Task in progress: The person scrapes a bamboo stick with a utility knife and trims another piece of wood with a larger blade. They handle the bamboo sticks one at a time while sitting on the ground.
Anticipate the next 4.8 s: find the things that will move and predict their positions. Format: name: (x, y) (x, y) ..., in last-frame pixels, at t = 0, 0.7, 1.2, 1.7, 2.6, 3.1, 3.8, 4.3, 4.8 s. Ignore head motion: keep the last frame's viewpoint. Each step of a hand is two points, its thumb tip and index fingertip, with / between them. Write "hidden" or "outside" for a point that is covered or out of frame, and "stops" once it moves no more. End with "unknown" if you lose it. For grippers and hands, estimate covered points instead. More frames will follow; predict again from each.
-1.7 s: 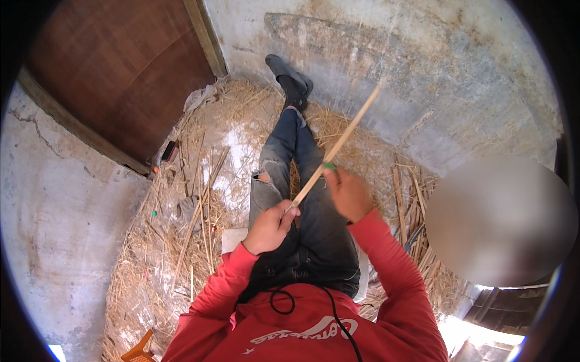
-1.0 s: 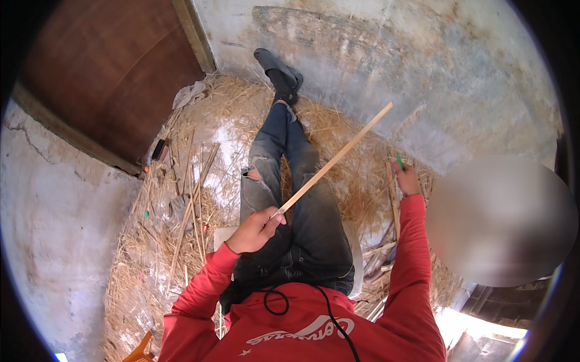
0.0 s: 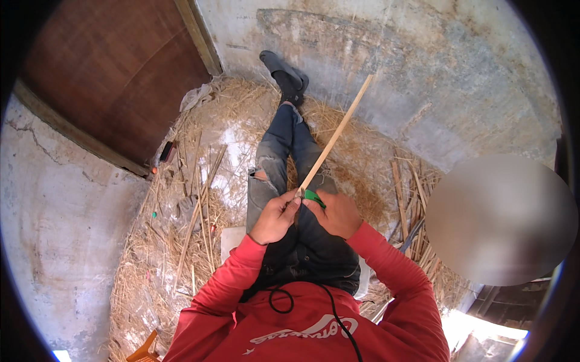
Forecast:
thin bamboo stick: (329, 147) (333, 174) (344, 157) (350, 162) (325, 192) (335, 161) (315, 151) (353, 133) (343, 137)
green utility knife: (313, 196) (437, 173) (335, 193) (363, 178) (372, 156) (316, 196) (397, 167) (361, 175) (334, 179)
left hand: (299, 201)/(306, 192) (289, 229)/(296, 221) (308, 201)/(306, 192) (303, 211)/(301, 199) (293, 221)/(291, 212) (291, 212)/(290, 200) (285, 214)/(283, 209) (313, 187)/(317, 184) (301, 195)/(303, 189)
right hand: (307, 203)/(321, 204) (434, 168)/(433, 178) (331, 197)/(338, 200) (354, 182)/(357, 190) (365, 158)/(367, 166) (315, 199)/(322, 201) (391, 169)/(397, 169) (343, 174)/(344, 175) (322, 183)/(328, 185)

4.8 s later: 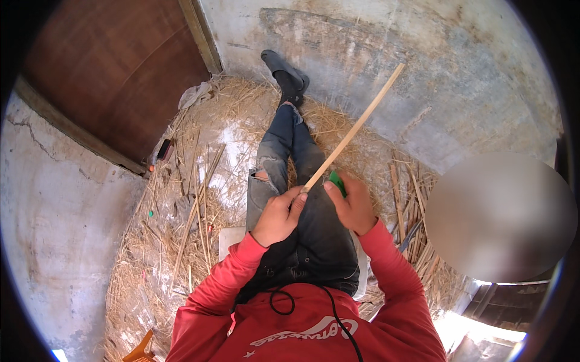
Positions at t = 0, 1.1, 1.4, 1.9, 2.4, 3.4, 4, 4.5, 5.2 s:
thin bamboo stick: (347, 139) (337, 150) (340, 195) (335, 173) (337, 162) (326, 179) (325, 167) (321, 169) (327, 158)
green utility knife: (337, 181) (318, 191) (350, 173) (395, 145) (355, 161) (386, 132) (370, 154) (322, 184) (303, 204)
left hand: (304, 196)/(306, 190) (300, 199)/(304, 195) (282, 235)/(285, 232) (281, 226)/(282, 219) (287, 216)/(288, 207) (273, 231)/(274, 225) (274, 222)/(282, 220) (279, 222)/(285, 217) (286, 215)/(289, 210)
right hand: (326, 185)/(331, 187) (314, 196)/(322, 195) (416, 140)/(413, 150) (385, 138)/(378, 143) (335, 161)/(334, 159) (388, 130)/(386, 139) (368, 159)/(367, 162) (316, 191)/(325, 190) (301, 208)/(311, 203)

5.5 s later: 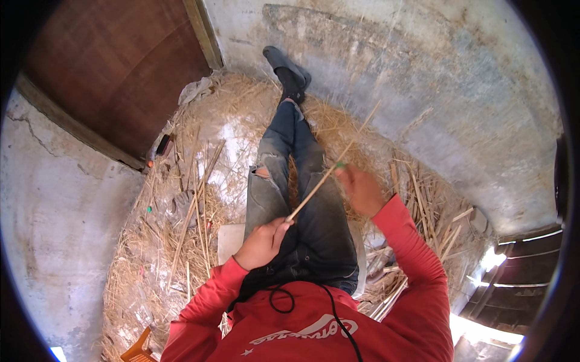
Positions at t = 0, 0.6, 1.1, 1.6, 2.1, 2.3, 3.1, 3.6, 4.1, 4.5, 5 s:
thin bamboo stick: (326, 175) (307, 194) (307, 165) (309, 161) (331, 161) (336, 159) (323, 150) (314, 169) (320, 151) (329, 152) (343, 168)
green utility knife: (340, 167) (420, 142) (384, 151) (381, 166) (375, 153) (366, 146) (302, 200) (377, 129) (289, 210) (309, 192) (331, 192)
left hand: (287, 224)/(291, 219) (252, 246)/(254, 238) (253, 230)/(252, 219) (256, 227)/(256, 220) (277, 226)/(277, 217) (279, 225)/(285, 217) (283, 211)/(288, 209) (262, 229)/(269, 226) (275, 212)/(278, 208) (289, 208)/(288, 206) (302, 214)/(298, 212)
right hand: (335, 174)/(341, 177) (417, 138)/(413, 145) (381, 151)/(384, 159) (370, 172)/(387, 179) (358, 152)/(354, 151) (345, 146)/(340, 142) (296, 206)/(311, 208) (371, 130)/(371, 138) (288, 214)/(302, 210) (307, 198)/(319, 196) (339, 189)/(346, 184)

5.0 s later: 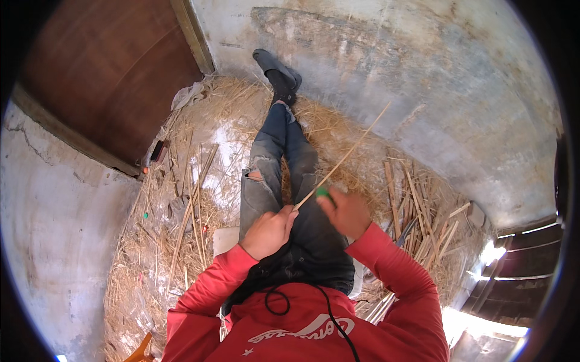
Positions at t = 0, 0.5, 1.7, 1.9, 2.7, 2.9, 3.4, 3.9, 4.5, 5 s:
thin bamboo stick: (334, 168) (322, 187) (321, 186) (299, 190) (321, 170) (306, 185) (249, 223) stops
green utility knife: (324, 193) (416, 175) (413, 149) (421, 141) (383, 132) (368, 149) (305, 180) (290, 186) (285, 196) (306, 171)
left hand: (295, 215)/(291, 214) (274, 233)/(270, 229) (265, 232)/(261, 223) (250, 232)/(247, 225) (264, 226)/(268, 220) (249, 232)/(255, 231) (204, 263)/(205, 265) (210, 262)/(210, 265) (215, 263)/(216, 267) (216, 260)/(216, 265)
right hand: (331, 190)/(338, 185) (412, 170)/(415, 176) (414, 132)/(410, 142) (418, 141)/(420, 145) (366, 128)/(362, 135) (350, 146)/(349, 154) (305, 181)/(307, 184) (289, 188)/(294, 190) (291, 191)/(297, 195) (304, 174)/(309, 178)

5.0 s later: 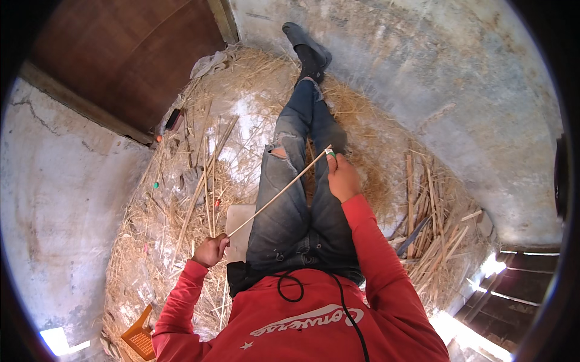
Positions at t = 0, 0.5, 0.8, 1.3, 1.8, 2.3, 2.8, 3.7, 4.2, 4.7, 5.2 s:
thin bamboo stick: (270, 201) (269, 201) (270, 201) (273, 198) (280, 189) (281, 189) (279, 190) (282, 185) (284, 185) stops
green utility knife: (331, 154) (312, 165) (320, 156) (304, 171) (289, 185) (313, 160) (293, 181) (291, 183) (291, 184) (295, 186) (299, 199)
left hand: (227, 239)/(226, 244) (227, 238)/(225, 243) (230, 237)/(229, 242) (245, 223)/(244, 229) (258, 215)/(253, 212) (237, 236)/(235, 227) (244, 229)/(241, 224) (261, 212)/(256, 211) stops
right hand: (329, 157)/(333, 162) (316, 163)/(320, 169) (317, 161)/(320, 167) (304, 172)/(308, 176) (290, 188)/(294, 191) (312, 162)/(315, 167) (293, 183)/(298, 187) (289, 185)/(292, 191) (289, 187)/(295, 191) (294, 185)/(297, 192) (291, 185)/(295, 200)

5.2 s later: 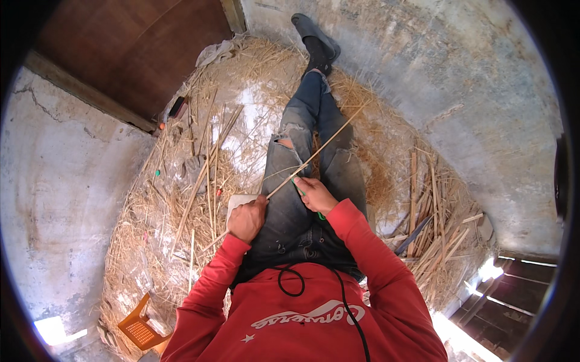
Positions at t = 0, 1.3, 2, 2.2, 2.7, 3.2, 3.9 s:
thin bamboo stick: (292, 176) (293, 176) (324, 94) (272, 108) (317, 144) (285, 178) (278, 187)
green utility knife: (304, 192) (298, 200) (337, 118) (341, 135) (365, 125) (295, 190) (284, 192)
left hand: (265, 204)/(261, 204) (268, 200)/(263, 201) (290, 196)/(293, 164) (244, 161)/(237, 132) (265, 186)/(272, 178) (271, 196)/(270, 197) (260, 211)/(257, 209)
right hand: (296, 177)/(299, 193) (295, 181)/(300, 198) (327, 125)/(326, 121) (343, 143)/(341, 138) (361, 129)/(365, 125) (288, 194)/(300, 193) (278, 195)/(291, 199)

